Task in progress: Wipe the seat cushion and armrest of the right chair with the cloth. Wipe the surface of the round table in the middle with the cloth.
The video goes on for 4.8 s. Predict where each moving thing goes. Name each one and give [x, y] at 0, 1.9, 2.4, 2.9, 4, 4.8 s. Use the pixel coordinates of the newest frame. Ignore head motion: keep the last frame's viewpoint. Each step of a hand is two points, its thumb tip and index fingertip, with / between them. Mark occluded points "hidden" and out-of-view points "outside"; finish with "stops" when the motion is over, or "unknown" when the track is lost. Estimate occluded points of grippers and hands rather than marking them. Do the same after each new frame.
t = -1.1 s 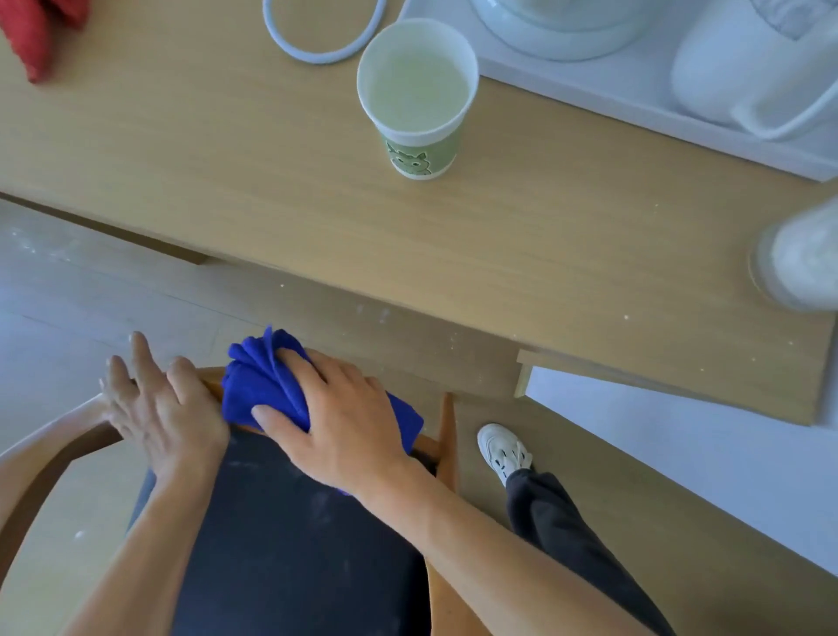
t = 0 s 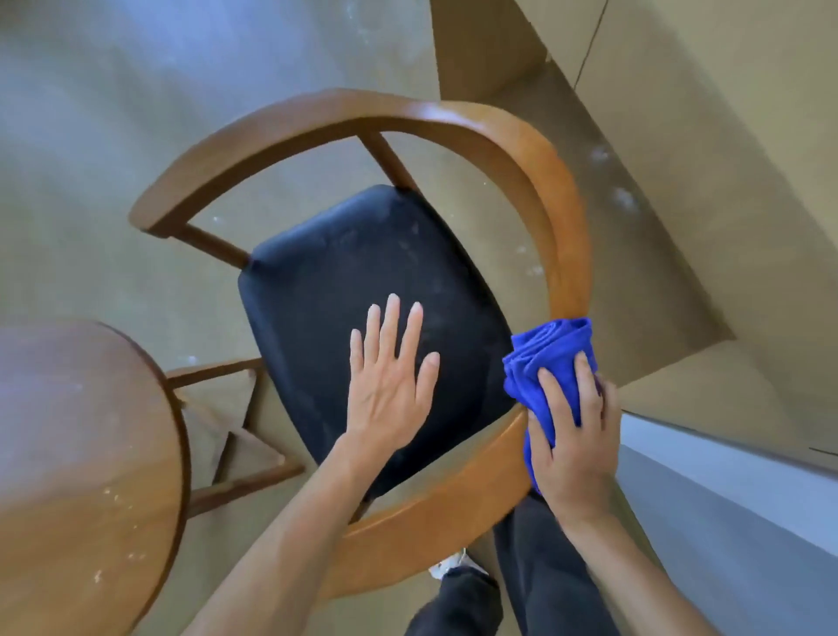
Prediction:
blue cleaning cloth: [550, 380] hidden hidden outside [64, 438] [109, 420]

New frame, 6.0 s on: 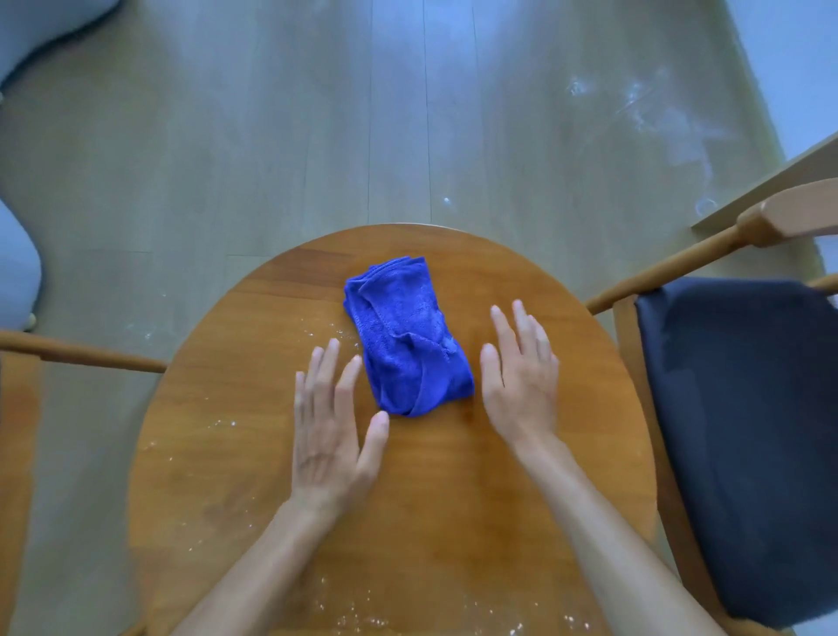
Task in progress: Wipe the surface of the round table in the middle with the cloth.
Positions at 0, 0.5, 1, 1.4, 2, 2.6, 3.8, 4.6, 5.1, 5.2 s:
blue cleaning cloth: [407, 338] [382, 337] [377, 384] [279, 315] [199, 394] [248, 349] outside [304, 591] outside outside
left hand: [381, 410]/[360, 357] [413, 337]/[408, 284] [409, 388]/[401, 342] [304, 301]/[296, 268] [217, 369]/[208, 339] [284, 316]/[265, 293] [368, 603]/[351, 562] [237, 513]/[239, 458] [215, 507]/[208, 449] [255, 525]/[252, 458]
right hand: [488, 347]/[493, 310] [501, 379]/[512, 343] [503, 378]/[514, 342] [507, 378]/[518, 342] [503, 378]/[517, 346] [507, 381]/[518, 346] [508, 383]/[517, 345] [325, 541]/[334, 476] outside/[234, 621] outside/[327, 625]

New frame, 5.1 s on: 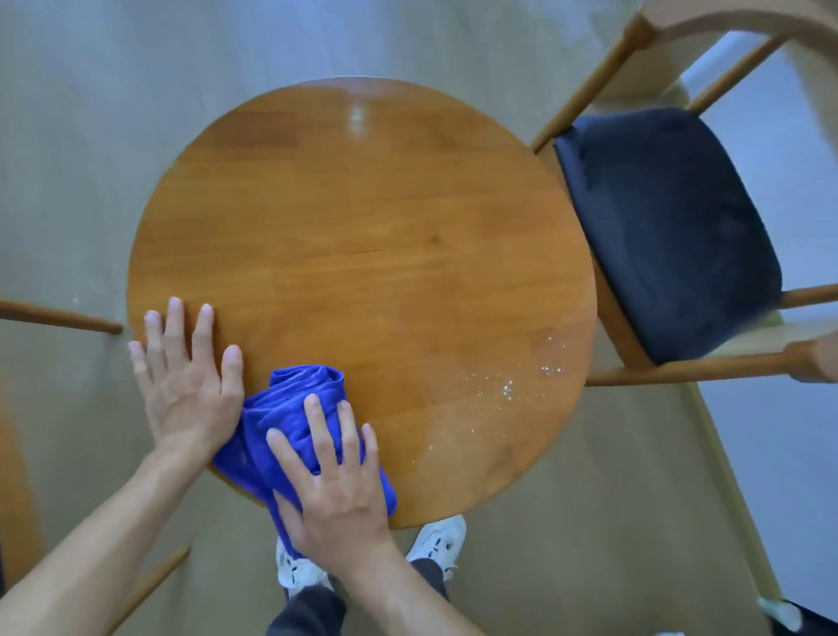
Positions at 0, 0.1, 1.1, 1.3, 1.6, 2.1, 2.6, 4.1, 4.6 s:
blue cleaning cloth: [301, 443] [373, 428] [566, 281] [416, 328] [544, 363] [282, 228] [467, 135] [342, 401] [324, 409]
left hand: [228, 349]/[202, 311] [271, 354]/[248, 307] [330, 351]/[312, 308] [331, 352]/[312, 311] [301, 346]/[285, 308] [287, 357]/[271, 317] [287, 355]/[269, 316] [255, 335]/[246, 292] [383, 433]/[357, 385]
right hand: [278, 487]/[278, 428] [369, 458]/[359, 414] [533, 276]/[562, 252] [389, 359]/[398, 309] [523, 375]/[569, 335] [240, 255]/[267, 184] [438, 122]/[483, 96] [294, 420]/[343, 371] [451, 376]/[458, 341]

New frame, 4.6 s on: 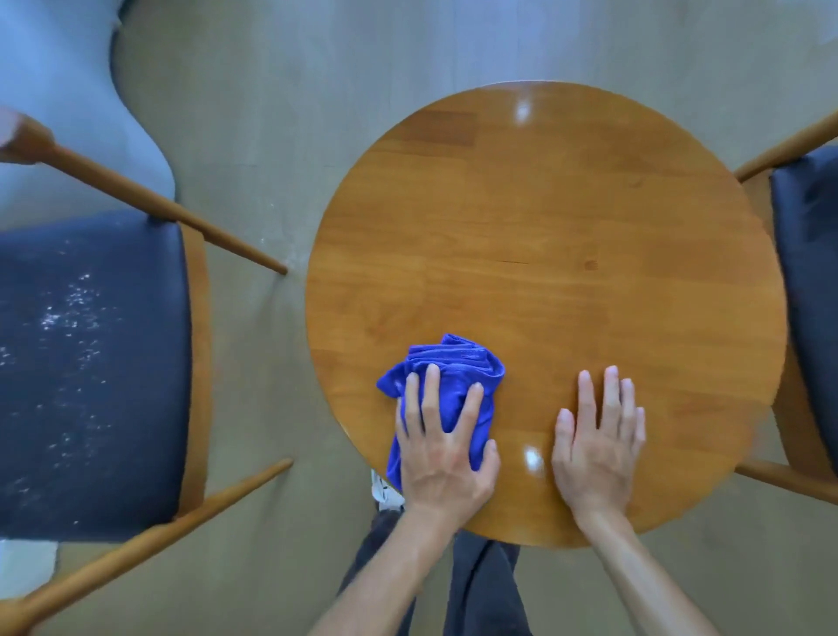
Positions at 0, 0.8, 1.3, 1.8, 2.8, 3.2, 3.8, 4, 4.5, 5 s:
blue cleaning cloth: [441, 400] [465, 418] [464, 313] [572, 396] [622, 372] [530, 391] [525, 397] [761, 396] [609, 414] [491, 359]
left hand: [489, 442]/[476, 388] [480, 447]/[491, 397] [484, 338]/[482, 298] [516, 343]/[510, 304] [434, 313]/[427, 274] [428, 314]/[422, 275] [426, 315]/[418, 278] [430, 315]/[422, 278] [425, 316]/[416, 277] [414, 308]/[417, 275]
right hand: [572, 411]/[590, 377] [580, 411]/[601, 375] [574, 412]/[592, 376] [548, 408]/[605, 368] [587, 358]/[617, 332] [511, 410]/[509, 363] [498, 408]/[500, 368] [733, 385]/[775, 356] [586, 418]/[596, 384] [461, 380]/[463, 335]

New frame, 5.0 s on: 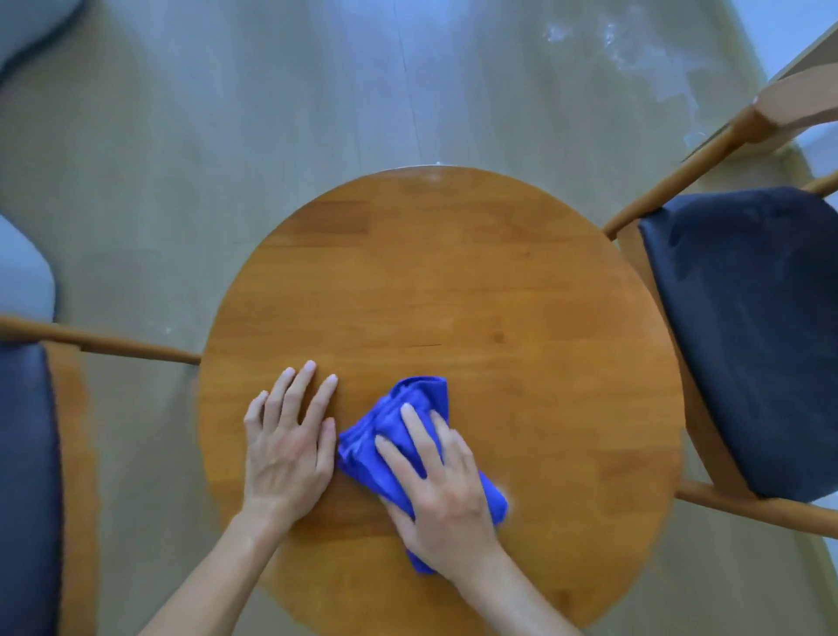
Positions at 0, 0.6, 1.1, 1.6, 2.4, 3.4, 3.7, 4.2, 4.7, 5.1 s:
blue cleaning cloth: [412, 459] [387, 280] [593, 260] [545, 354] [597, 310] [528, 396] [279, 489] [551, 432] [510, 543] [377, 546]
left hand: [322, 416]/[323, 376] [314, 394]/[306, 354] [331, 324]/[319, 293] [335, 324]/[323, 290] [333, 318]/[320, 283] [319, 311]/[317, 282] [266, 350]/[267, 314] [253, 432]/[259, 390] [263, 439]/[269, 391] [265, 436]/[270, 389]
right hand: [384, 488]/[379, 439] [357, 291]/[371, 248] [576, 245]/[609, 223] [544, 366]/[543, 327] [587, 323]/[600, 286] [500, 398]/[530, 369] [255, 512]/[248, 465] [522, 432]/[559, 405] [517, 571]/[508, 522] [346, 595]/[360, 523]

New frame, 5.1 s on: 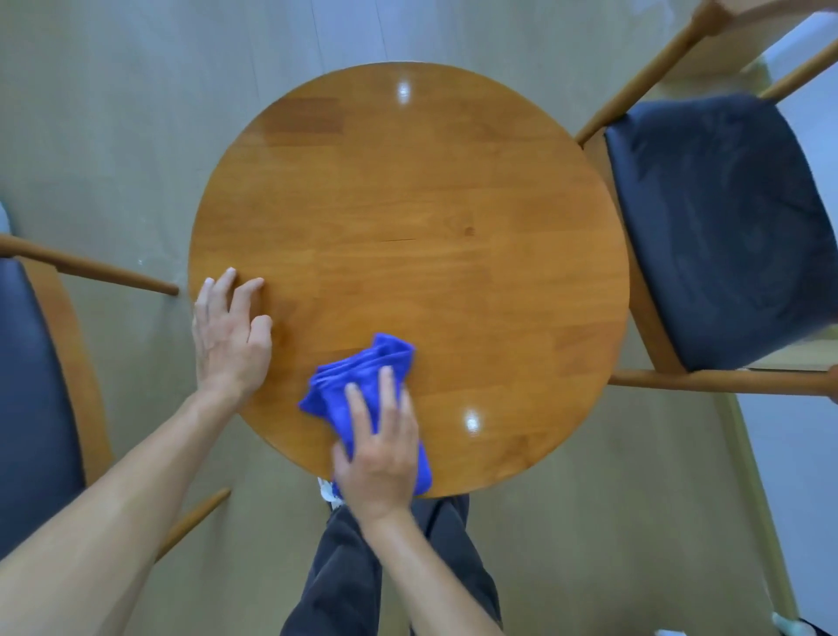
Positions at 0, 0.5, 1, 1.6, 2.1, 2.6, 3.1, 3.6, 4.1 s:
blue cleaning cloth: [367, 407] [330, 412] [325, 418] [384, 336] [401, 336] [423, 218] hidden hidden hidden
left hand: [260, 318]/[258, 282] [253, 386]/[255, 363] [249, 411]/[234, 375] [294, 349]/[286, 310] [359, 359]/[362, 294] [297, 182]/[306, 178] unknown
right hand: [343, 444]/[351, 389] [339, 421]/[378, 372] [340, 425]/[346, 403] [448, 383]/[434, 357] [454, 350]/[446, 332] [529, 182]/[522, 147] unknown

